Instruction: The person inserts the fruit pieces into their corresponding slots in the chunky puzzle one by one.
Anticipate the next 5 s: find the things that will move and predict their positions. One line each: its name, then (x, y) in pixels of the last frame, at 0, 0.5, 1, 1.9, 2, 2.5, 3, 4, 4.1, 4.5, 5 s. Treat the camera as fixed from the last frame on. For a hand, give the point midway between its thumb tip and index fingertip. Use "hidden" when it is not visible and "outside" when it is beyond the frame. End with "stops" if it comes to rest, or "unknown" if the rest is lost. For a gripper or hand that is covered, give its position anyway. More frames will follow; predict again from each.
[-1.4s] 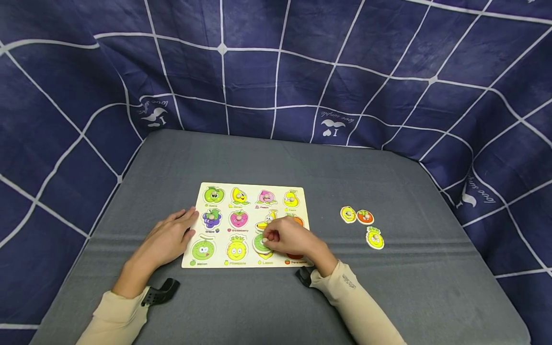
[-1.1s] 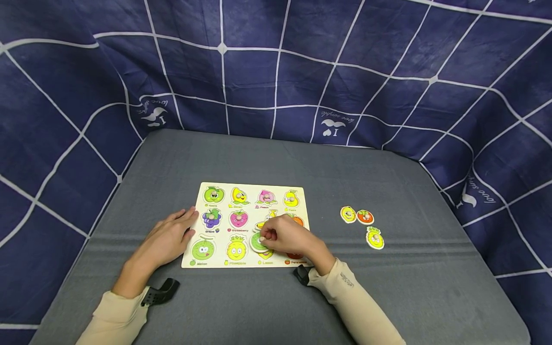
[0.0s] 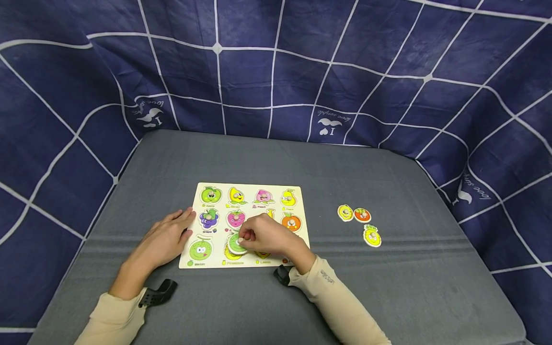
green melon puzzle piece: (238, 244) (229, 245) (217, 247) (202, 249) stops
right hand: (237, 245) (229, 245) (215, 248) (198, 251) (197, 251) (201, 250) (220, 237) (252, 230) (255, 229) (267, 230) (288, 229)

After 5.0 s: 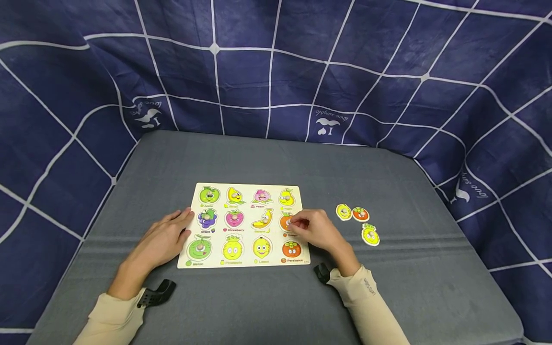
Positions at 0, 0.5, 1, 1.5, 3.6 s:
right hand: (286, 229) (304, 229) (322, 229) (342, 228) (373, 238)

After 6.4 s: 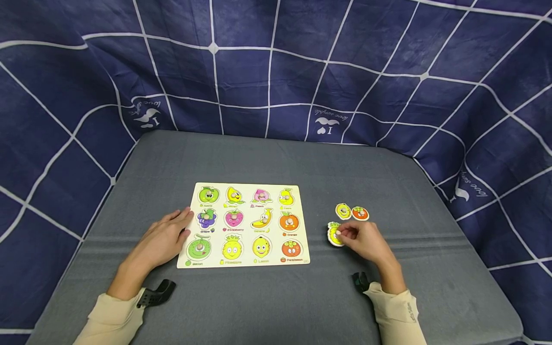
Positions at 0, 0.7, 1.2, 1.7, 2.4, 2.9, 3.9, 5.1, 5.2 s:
yellow pineapple puzzle piece: (336, 235) (322, 236) (311, 237) (300, 240) (290, 241) (281, 241) (264, 241) (246, 244) (244, 244)
right hand: (336, 238) (322, 240) (310, 241) (300, 244) (289, 245) (280, 245) (263, 244) (243, 248) (242, 248)

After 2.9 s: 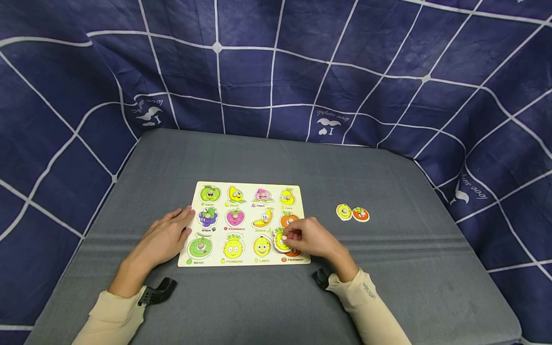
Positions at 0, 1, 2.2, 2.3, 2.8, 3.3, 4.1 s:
yellow pineapple puzzle piece: (282, 241) (266, 240) (247, 243) (246, 244) (238, 245) stops
right hand: (281, 244) (264, 244) (244, 247) (243, 247) (236, 249) (231, 248) (230, 250)

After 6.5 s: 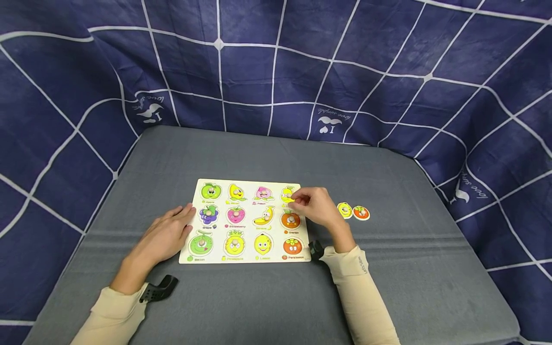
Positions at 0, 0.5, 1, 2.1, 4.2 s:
right hand: (288, 205) (304, 205) (320, 208) (346, 208) (340, 214)

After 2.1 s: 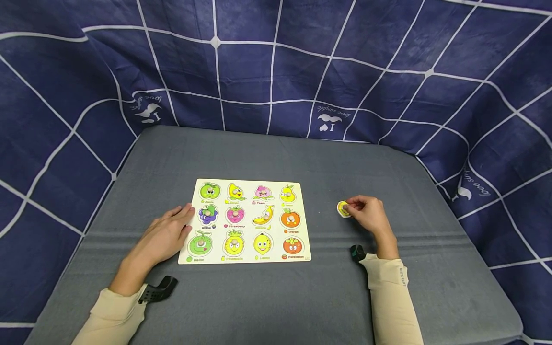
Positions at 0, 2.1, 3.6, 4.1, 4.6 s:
yellow lemon puzzle piece: (345, 209) (339, 210) (323, 218) (318, 219) (314, 220)
right hand: (346, 207) (340, 213) (324, 221) (319, 222) (314, 224)

